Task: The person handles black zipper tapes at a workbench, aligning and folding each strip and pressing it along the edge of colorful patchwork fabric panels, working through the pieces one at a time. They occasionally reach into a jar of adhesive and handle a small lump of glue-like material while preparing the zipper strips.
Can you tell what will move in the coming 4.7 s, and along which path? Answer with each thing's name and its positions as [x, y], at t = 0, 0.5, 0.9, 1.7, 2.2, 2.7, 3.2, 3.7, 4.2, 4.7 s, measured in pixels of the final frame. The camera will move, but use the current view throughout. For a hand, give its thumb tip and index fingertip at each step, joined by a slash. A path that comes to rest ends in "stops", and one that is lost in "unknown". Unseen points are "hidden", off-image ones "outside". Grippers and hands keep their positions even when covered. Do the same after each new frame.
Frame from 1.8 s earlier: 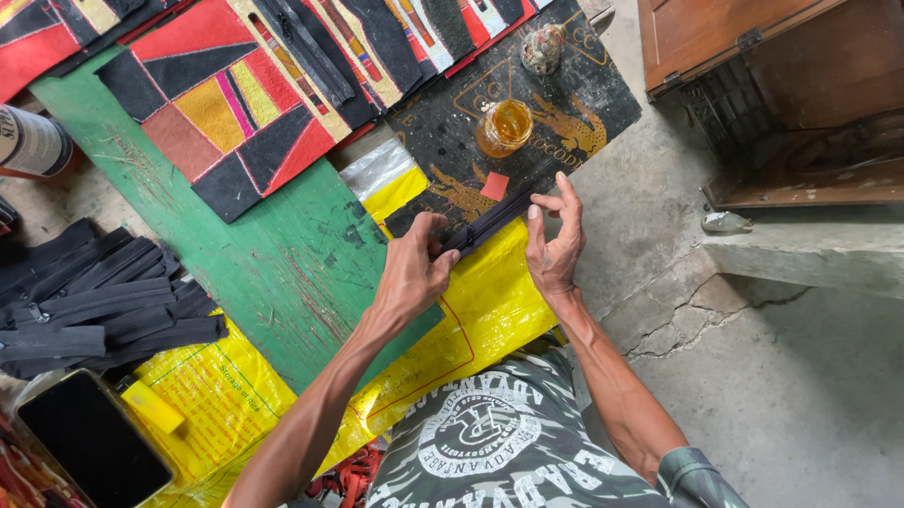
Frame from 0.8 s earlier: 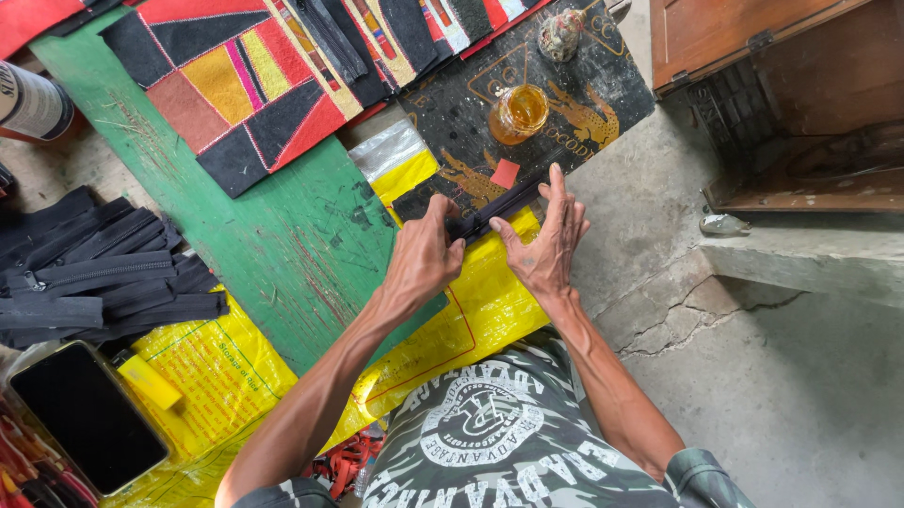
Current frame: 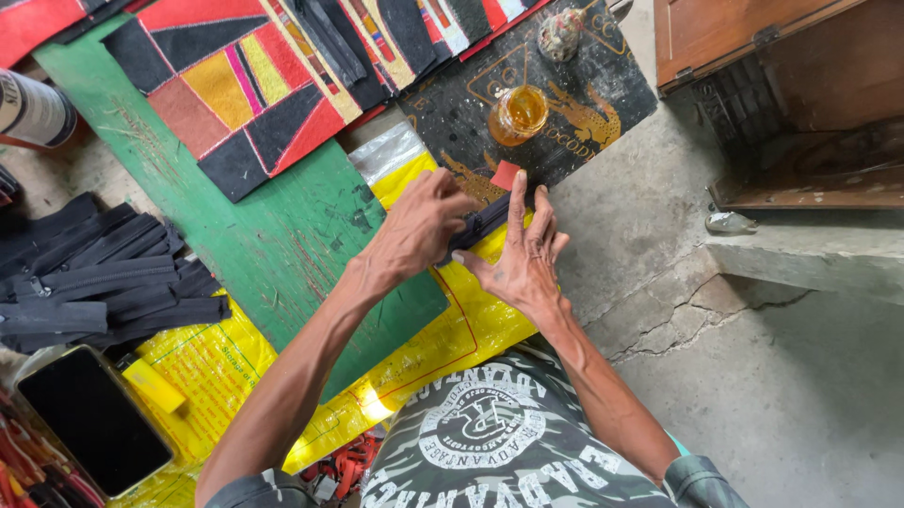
left hand: [460, 228]/[474, 206] [460, 242]/[481, 226] [459, 244]/[481, 226] [459, 245]/[482, 226] [459, 241]/[482, 225] stops
right hand: [458, 260]/[528, 176] [530, 181]/[585, 93] [523, 147]/[545, 78] [509, 160]/[524, 133] [546, 165]/[547, 120] [549, 181]/[536, 137] [555, 224]/[547, 190] [549, 225]/[546, 192] [535, 238]/[531, 205] [494, 273]/[483, 237]

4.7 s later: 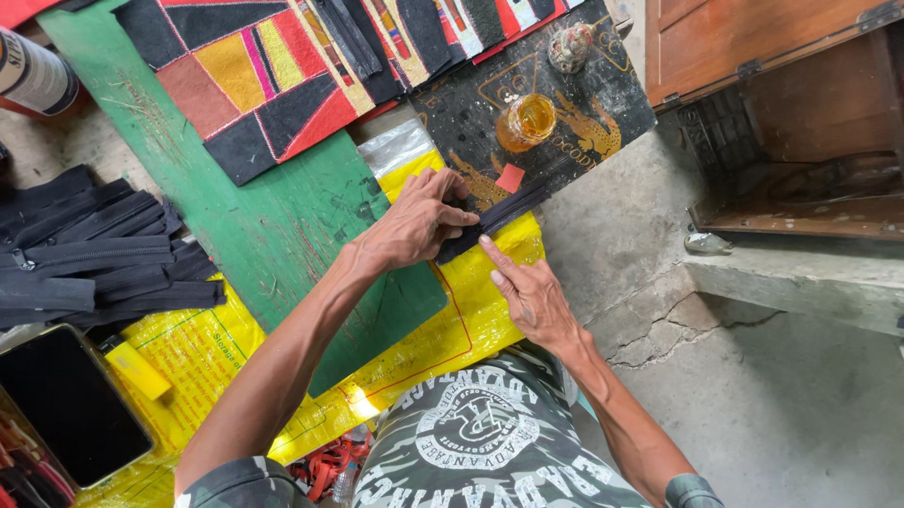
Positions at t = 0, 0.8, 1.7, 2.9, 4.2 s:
right hand: [493, 274]/[483, 238] [482, 280]/[472, 245] [469, 287]/[460, 248] [493, 257]/[484, 249] [563, 222]/[540, 192]

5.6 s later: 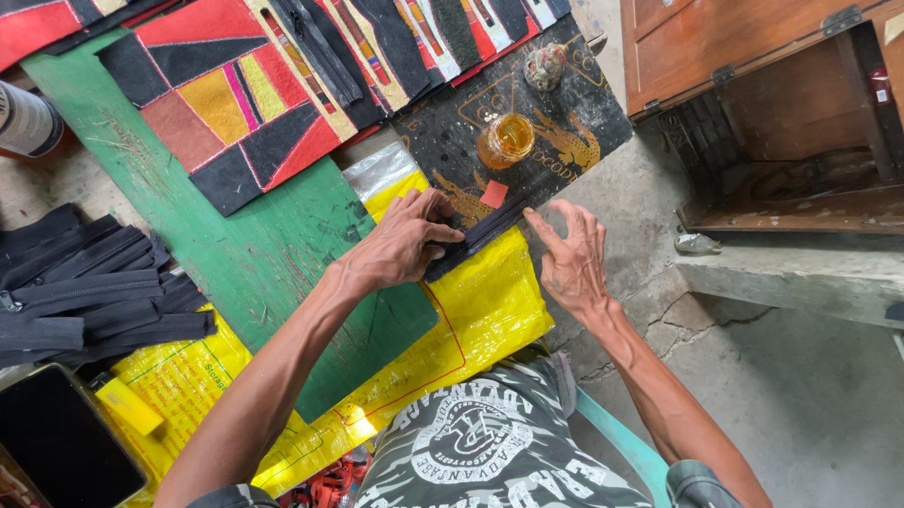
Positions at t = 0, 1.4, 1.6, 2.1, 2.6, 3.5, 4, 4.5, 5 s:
black zipper strip: [479, 236] [467, 242] [458, 243] [460, 252] [451, 252] [462, 253] [468, 241] [475, 238] [477, 235]
left hand: [438, 262]/[463, 241] [440, 261]/[433, 258] [437, 260]/[434, 256] [437, 277]/[439, 265] [428, 262]/[430, 252] [439, 261]/[444, 239] [424, 256]/[431, 242] [439, 268]/[444, 258] [435, 279]/[464, 245]
right hand: [555, 254]/[526, 213] [488, 251]/[473, 204] [488, 254]/[464, 213] [477, 243]/[463, 203] [468, 250]/[447, 204] [478, 259]/[463, 192] [500, 225]/[541, 167] [503, 225]/[534, 172] [515, 217]/[545, 166]

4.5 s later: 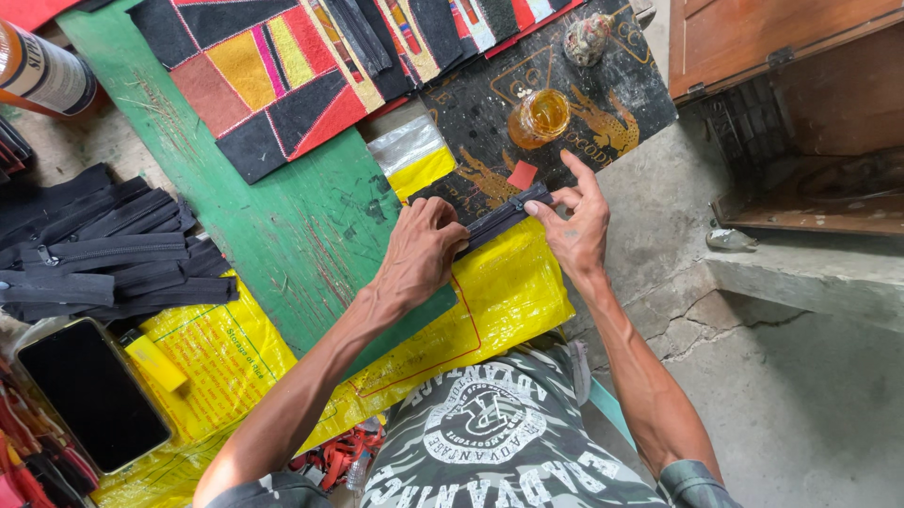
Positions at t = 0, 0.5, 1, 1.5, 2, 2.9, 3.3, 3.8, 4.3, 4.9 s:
left hand: [460, 249]/[466, 239] [455, 260]/[487, 227] [452, 263]/[499, 230] stops
right hand: [528, 208]/[566, 154] [542, 200]/[578, 149] [543, 201]/[578, 148] [544, 202]/[574, 149] [543, 205]/[584, 164] [516, 223]/[578, 182] [541, 164]/[581, 70] [530, 165]/[541, 131] [533, 164]/[543, 137] [569, 185]/[556, 144]

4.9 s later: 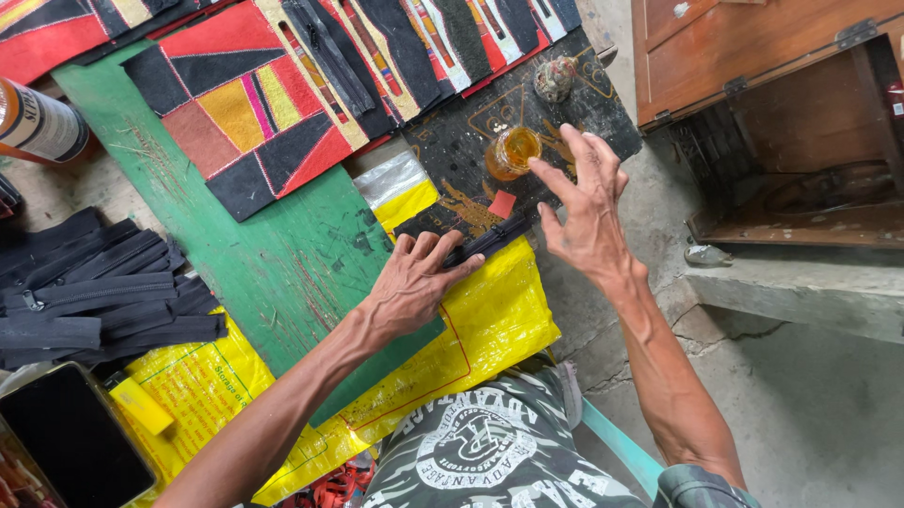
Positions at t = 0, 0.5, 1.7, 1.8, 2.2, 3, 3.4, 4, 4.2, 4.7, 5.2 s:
black zipper strip: [492, 240] [489, 242] [481, 249] stops
left hand: [437, 290]/[480, 257] [436, 288]/[480, 257] [442, 277]/[457, 221] [439, 274]/[453, 218] [427, 270]/[447, 210] [429, 271]/[447, 209] [432, 273]/[447, 213] stops
right hand: [547, 211]/[532, 174] [546, 260]/[535, 230] [523, 275]/[509, 242] [515, 279]/[501, 246] [481, 308]/[457, 274] [488, 307]/[463, 271] [470, 324]/[444, 283] [478, 325]/[443, 289] [485, 322]/[455, 290] [528, 253]/[507, 246] [559, 179]/[530, 164]

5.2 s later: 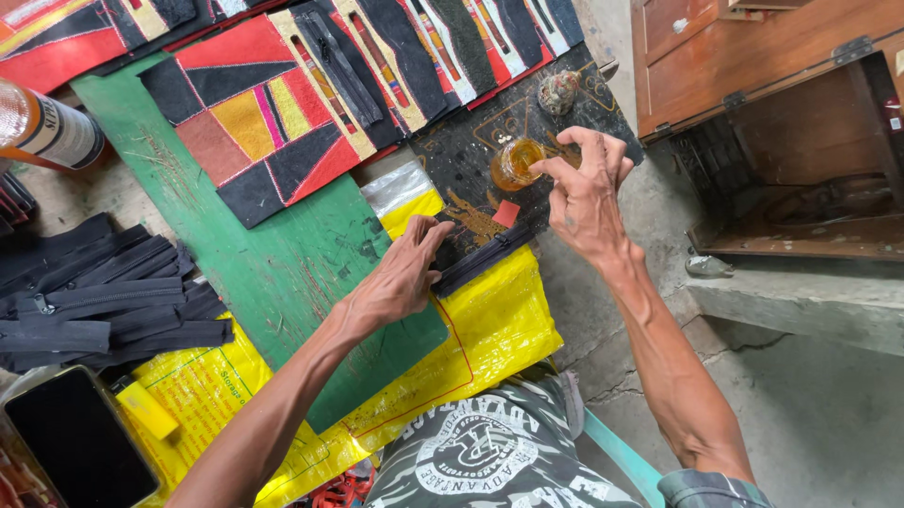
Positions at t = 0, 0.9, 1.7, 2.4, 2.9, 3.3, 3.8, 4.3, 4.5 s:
black zipper strip: [484, 258] [483, 261] [484, 260] [483, 260] [479, 261] [507, 250] [492, 259] stops
left hand: [435, 281]/[451, 227] [433, 281]/[450, 226] [434, 281]/[450, 226] [434, 281]/[449, 226] [425, 262]/[462, 226] [507, 254]/[502, 244] [512, 256]/[512, 242] stops
right hand: [562, 189]/[533, 174] [549, 264]/[528, 234] [561, 271]/[539, 239] [552, 279]/[531, 237] [529, 301]/[494, 265] [527, 304]/[498, 268] [533, 299]/[503, 265] [562, 302]/[539, 281] [562, 299]/[540, 273]

